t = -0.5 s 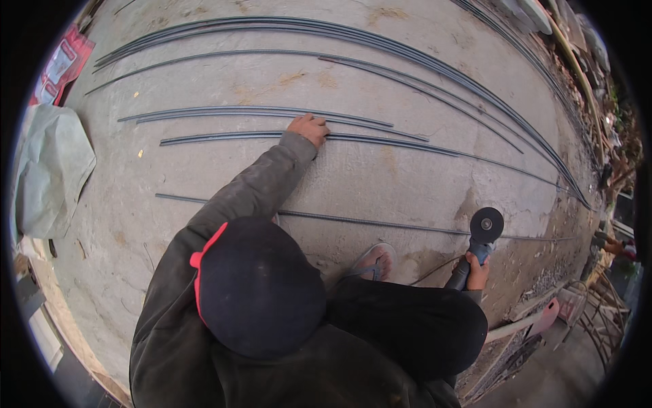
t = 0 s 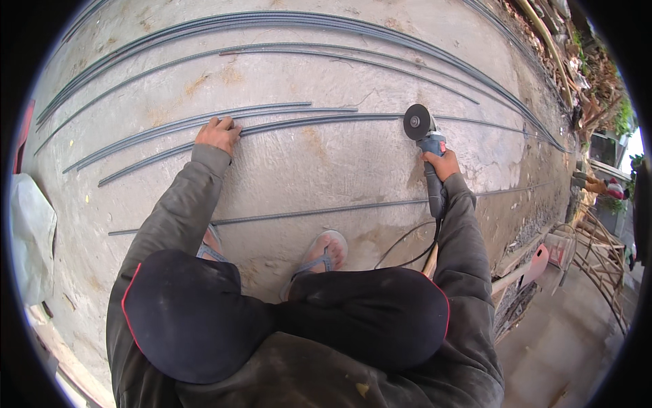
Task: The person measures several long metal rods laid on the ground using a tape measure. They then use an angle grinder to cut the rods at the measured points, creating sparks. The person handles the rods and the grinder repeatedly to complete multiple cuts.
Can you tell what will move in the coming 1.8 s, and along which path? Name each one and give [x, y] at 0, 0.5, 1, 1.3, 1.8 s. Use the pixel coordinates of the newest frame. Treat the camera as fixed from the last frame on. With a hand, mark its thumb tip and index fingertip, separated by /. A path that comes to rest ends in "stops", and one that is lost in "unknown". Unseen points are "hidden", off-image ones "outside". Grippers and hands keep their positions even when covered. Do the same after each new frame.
blue angle grinder with black disc: [432, 147] [427, 139] [427, 135] [425, 135] [440, 215]
right hand: [424, 156]/[428, 158] [423, 149]/[426, 150] [420, 145]/[426, 144] [418, 144]/[423, 144] [432, 221]/[434, 219]

